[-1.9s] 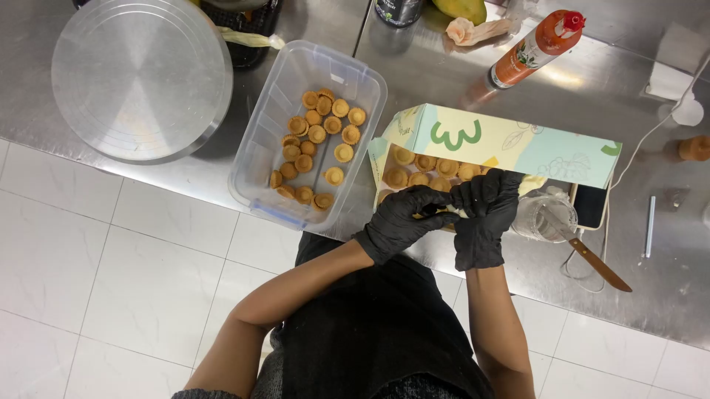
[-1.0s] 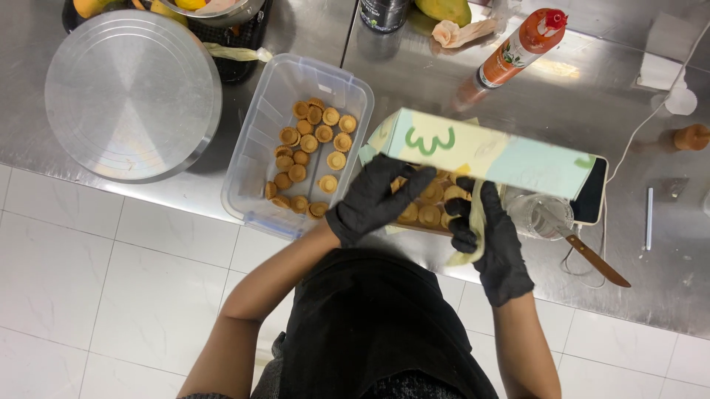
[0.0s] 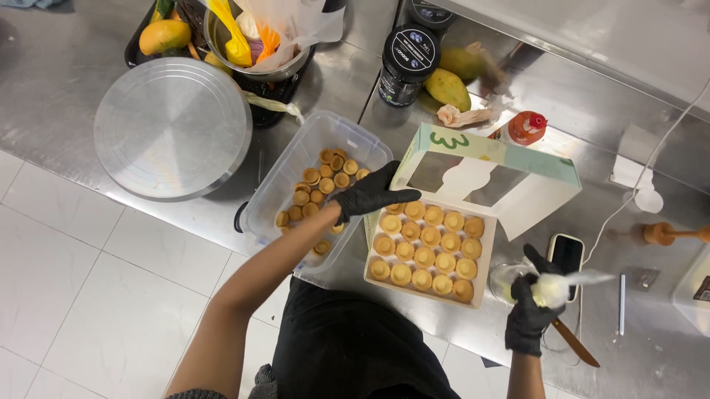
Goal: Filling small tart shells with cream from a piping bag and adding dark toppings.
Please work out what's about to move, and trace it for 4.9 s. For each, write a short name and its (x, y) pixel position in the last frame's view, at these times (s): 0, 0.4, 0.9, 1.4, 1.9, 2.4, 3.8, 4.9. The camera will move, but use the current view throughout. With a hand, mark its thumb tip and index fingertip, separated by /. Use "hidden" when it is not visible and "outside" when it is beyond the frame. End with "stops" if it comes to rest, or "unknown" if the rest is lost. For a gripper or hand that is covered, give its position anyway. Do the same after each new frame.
piping bag of pale yellow cream: (546, 290) (503, 249) (534, 249) (489, 271) (431, 242) (429, 193) (413, 221) (398, 293)
left hand: (414, 200)/(409, 168) (434, 164)/(392, 127) (417, 166)/(380, 115) (460, 251)/(470, 220) (444, 178)/(444, 207) (428, 144)/(444, 163) (452, 223)/(480, 202) (452, 282)/(470, 266)
right hand: (512, 273)/(540, 256) (527, 211)/(511, 204) (553, 234)/(536, 234) (515, 258)/(479, 248) (443, 208)/(431, 212) (434, 222)/(418, 242) (433, 271)/(453, 237) (454, 286)/(461, 254)

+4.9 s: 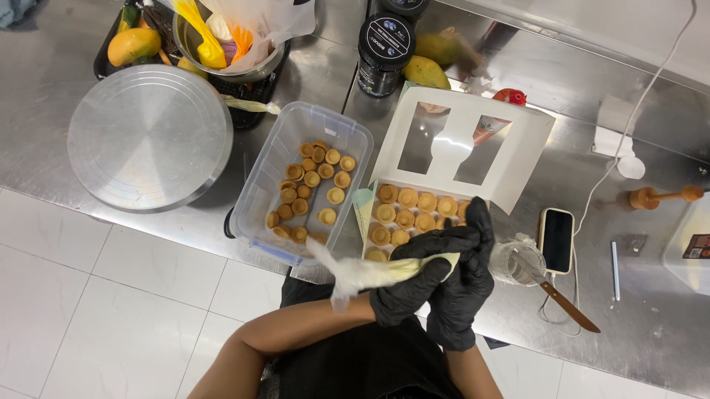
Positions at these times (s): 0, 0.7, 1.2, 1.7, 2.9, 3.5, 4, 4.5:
piping bag of pale yellow cream: (394, 270) (406, 293) (407, 290) (398, 274) (447, 189) (427, 184) (430, 184) (409, 210)
left hand: (445, 253)/(461, 237) (448, 264)/(457, 245) (449, 240)/(447, 247) (429, 235)/(444, 223) (380, 206)/(380, 170) (308, 209)/(317, 201) stops
right hand: (448, 258)/(452, 227) (452, 249)/(452, 211) (454, 247)/(438, 210) (452, 262)/(440, 243) (435, 188)/(427, 194) (410, 181)/(406, 200) (420, 178)/(415, 204) (395, 209)/(393, 226)

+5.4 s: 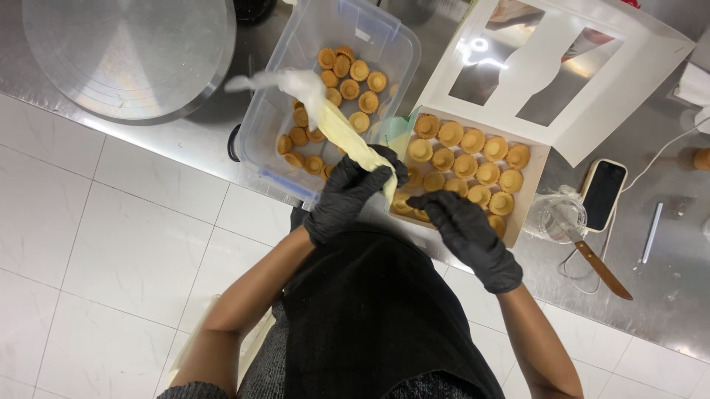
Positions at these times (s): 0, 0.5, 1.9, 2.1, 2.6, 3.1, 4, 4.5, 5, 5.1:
piping bag of pale yellow cream: (344, 135) (371, 133) (370, 139) (369, 139) (404, 110) (437, 128) (431, 121) (395, 134) stops
left hand: (392, 177)/(398, 165) (396, 175)/(404, 165) (391, 173)/(397, 166) (390, 174)/(397, 167) (429, 177)/(433, 158) (455, 149)/(445, 163) (451, 144)/(451, 152) (425, 154)/(414, 177) stops
right hand: (433, 204)/(427, 190) (415, 219)/(411, 201) (423, 194)/(419, 175) (423, 194)/(421, 171) (492, 190)/(497, 172) (495, 199)/(499, 185) (463, 199)/(461, 180) (446, 202)/(443, 181) stops

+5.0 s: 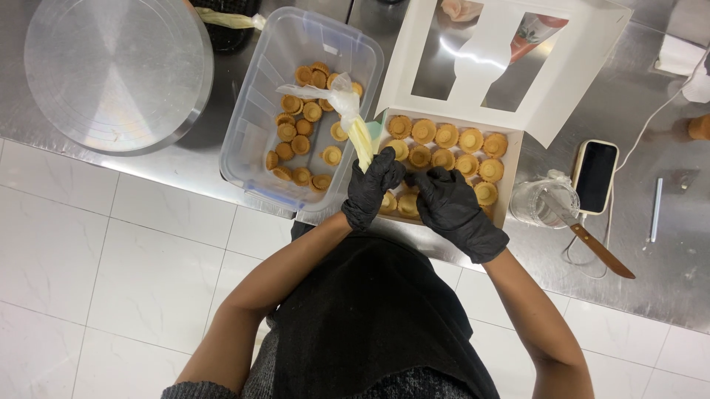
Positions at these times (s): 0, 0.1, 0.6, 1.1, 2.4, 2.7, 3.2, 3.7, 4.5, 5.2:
piping bag of pale yellow cream: (358, 137) (359, 138) (409, 150) (408, 155) (360, 152) (360, 153) (360, 152) (370, 147) (443, 135) (447, 132)
left hand: (391, 153)/(384, 176) (390, 152)/(385, 176) (426, 177)/(425, 186) (420, 190)/(430, 176) (389, 170)/(387, 192) (389, 170)/(387, 192) (389, 170)/(388, 191) (401, 163)/(396, 191) (459, 160)/(456, 174) (465, 152)/(454, 174)
right hand: (425, 196)/(411, 173) (427, 195)/(415, 173) (471, 206)/(467, 186) (459, 218)/(448, 201) (417, 220)/(413, 199) (422, 221)/(416, 200) (422, 223)/(414, 203) (475, 203)/(466, 194) (493, 200)/(486, 193) (475, 202)/(470, 188)

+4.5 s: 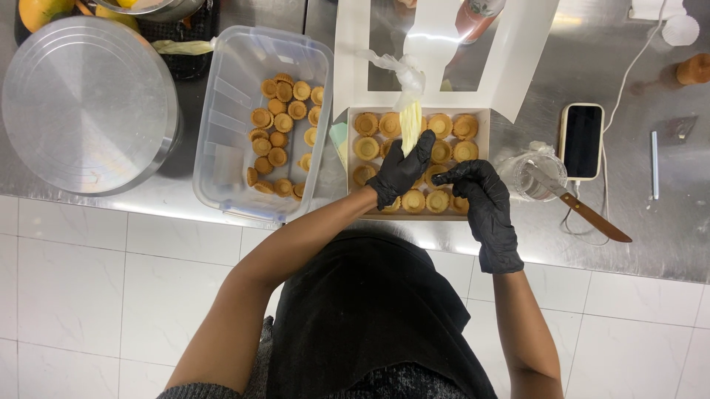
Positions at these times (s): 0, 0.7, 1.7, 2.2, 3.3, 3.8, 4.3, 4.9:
piping bag of pale yellow cream: (410, 120) (411, 116) (373, 150) (363, 161) (230, 122) (236, 144) (135, 172) (184, 182)
left hand: (430, 143)/(432, 157) (431, 134)/(426, 158) (350, 76)/(355, 110) (359, 118)/(365, 148) (213, 75)/(251, 127) (204, 97)/(239, 143) (84, 138)/(137, 170) (155, 145)/(200, 181)
right hand: (467, 179)/(458, 173) (452, 184)/(444, 170) (430, 198)/(426, 180) (408, 217)/(420, 169) (392, 234)/(397, 230) (347, 234)/(343, 214) (319, 214)/(304, 203) (298, 216)/(290, 203)

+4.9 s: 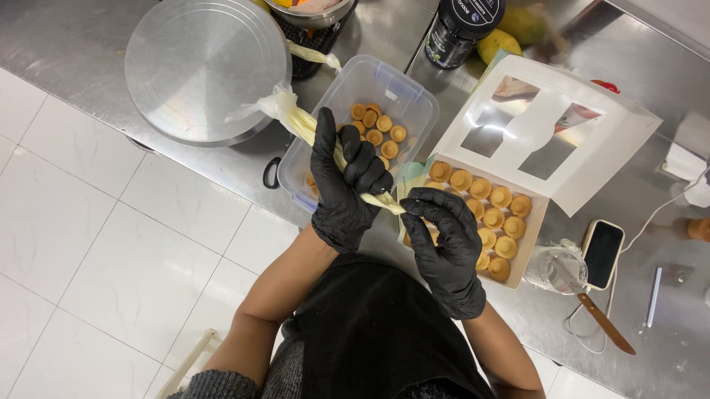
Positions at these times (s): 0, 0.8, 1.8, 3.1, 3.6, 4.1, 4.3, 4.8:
piping bag of pale yellow cream: (331, 153) (391, 230) (427, 195) (458, 209) (459, 230) (464, 166) (469, 178) (504, 219)
left hand: (322, 115)/(345, 157) (451, 210)/(459, 218) (468, 219)/(475, 224) (503, 226)/(501, 227) (512, 241)/(519, 235) (493, 147)/(521, 157) (490, 136)/(530, 149) (506, 191)/(513, 185)
right hand: (405, 217)/(411, 203) (449, 212)/(455, 200) (446, 245)/(473, 201) (469, 250)/(477, 219) (461, 255)/(473, 232) (504, 250)/(507, 244) (490, 250)/(493, 241) (514, 227)/(495, 211)

